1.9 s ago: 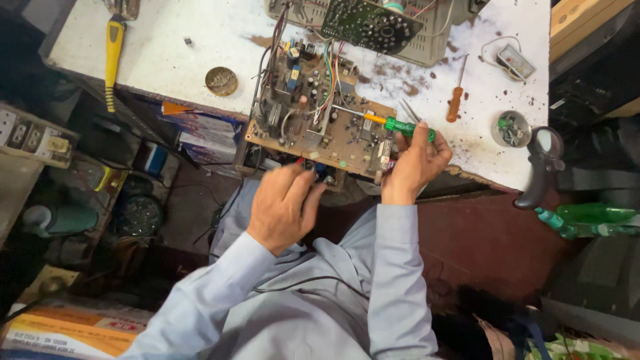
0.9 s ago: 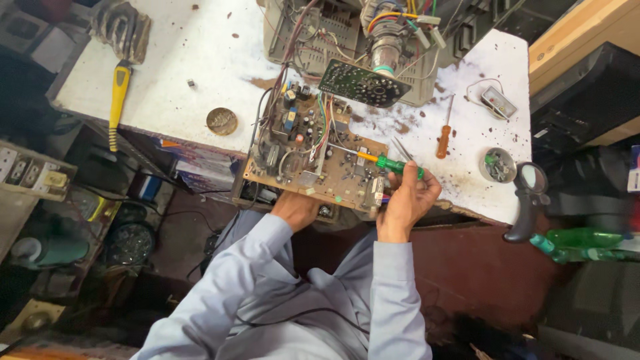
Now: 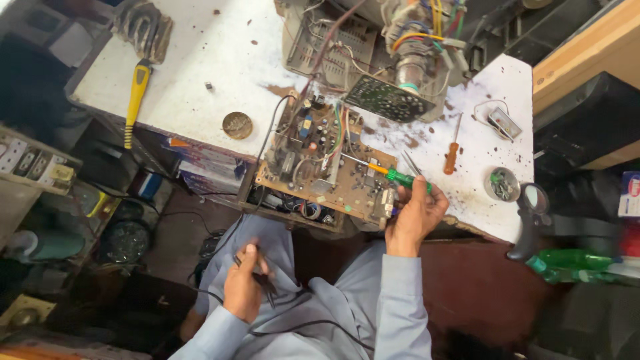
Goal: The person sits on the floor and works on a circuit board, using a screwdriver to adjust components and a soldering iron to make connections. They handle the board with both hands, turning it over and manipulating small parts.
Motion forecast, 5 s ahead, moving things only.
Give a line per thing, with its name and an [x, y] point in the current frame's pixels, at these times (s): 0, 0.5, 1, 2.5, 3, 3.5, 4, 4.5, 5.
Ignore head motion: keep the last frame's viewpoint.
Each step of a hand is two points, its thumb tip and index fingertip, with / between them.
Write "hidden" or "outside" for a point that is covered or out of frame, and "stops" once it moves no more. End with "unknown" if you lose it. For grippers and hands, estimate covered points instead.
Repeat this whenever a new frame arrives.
dark needle-nose pliers: [262, 280] [326, 277] hidden [337, 129] [328, 128] [331, 133] [337, 135] [333, 131] [326, 128]
left hand: [249, 245]/[262, 248] [295, 211]/[315, 239] [344, 242]/[323, 252] [352, 119]/[343, 116] [337, 141]/[345, 104] [335, 153]/[346, 129] [345, 148]/[349, 135] [335, 148]/[345, 131] [334, 142]/[340, 119]

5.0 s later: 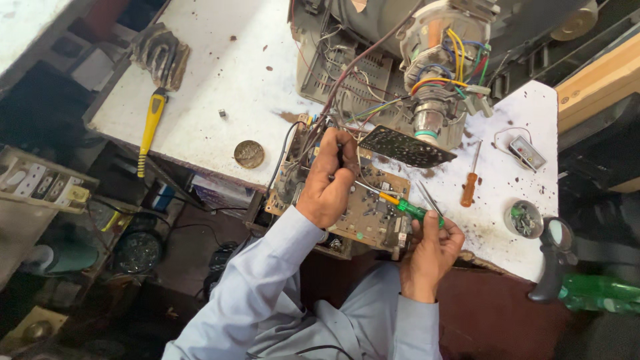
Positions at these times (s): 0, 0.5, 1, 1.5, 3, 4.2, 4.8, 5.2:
green-handled screwdriver: [401, 204] [403, 205] [407, 200] [410, 203] [424, 212] hidden hidden hidden
wooden tool drawer: [332, 246] [332, 246] [332, 246] [332, 246] [332, 246] [317, 248] [297, 239] hidden
left hand: [346, 173]/[354, 150] [362, 149]/[358, 155] [356, 155]/[362, 156] [344, 164]/[341, 166] [354, 154]/[358, 147] [271, 212]/[288, 205] [256, 234]/[266, 247] [301, 240]/[269, 191]
right hand: [434, 214]/[443, 219] [435, 217]/[445, 219] [451, 208]/[457, 208] [456, 209]/[460, 217] [474, 222]/[477, 226] [311, 264]/[324, 242] [303, 256]/[315, 241] [318, 207]/[326, 194]

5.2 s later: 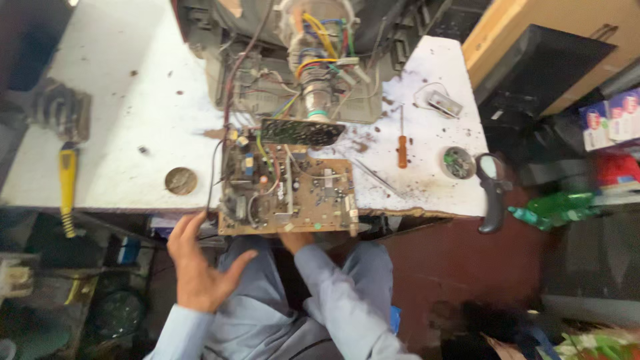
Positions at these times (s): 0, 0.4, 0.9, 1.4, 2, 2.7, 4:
large circuit board: [286, 190] [282, 194] [297, 240] [289, 175] [299, 167] stops
orange-handled screwdriver: [402, 143] [402, 143] [402, 143] [402, 143] [399, 132] [345, 236] [127, 241]
small round brown tin: [180, 181] [180, 181] [180, 181] [180, 181] [180, 181] [173, 191] [164, 203]
left hand: [251, 254]/[200, 216] [250, 235]/[235, 177] [250, 275]/[208, 194] [220, 118]/[247, 140] [235, 109]/[243, 127] [194, 181]/[181, 174] [199, 206]/[170, 182]
right hand: [273, 216]/[278, 201] [316, 260]/[316, 255] [367, 234]/[386, 214] [335, 133]/[354, 146] [396, 138]/[403, 139] [359, 226]/[340, 220] [206, 214]/[204, 203]

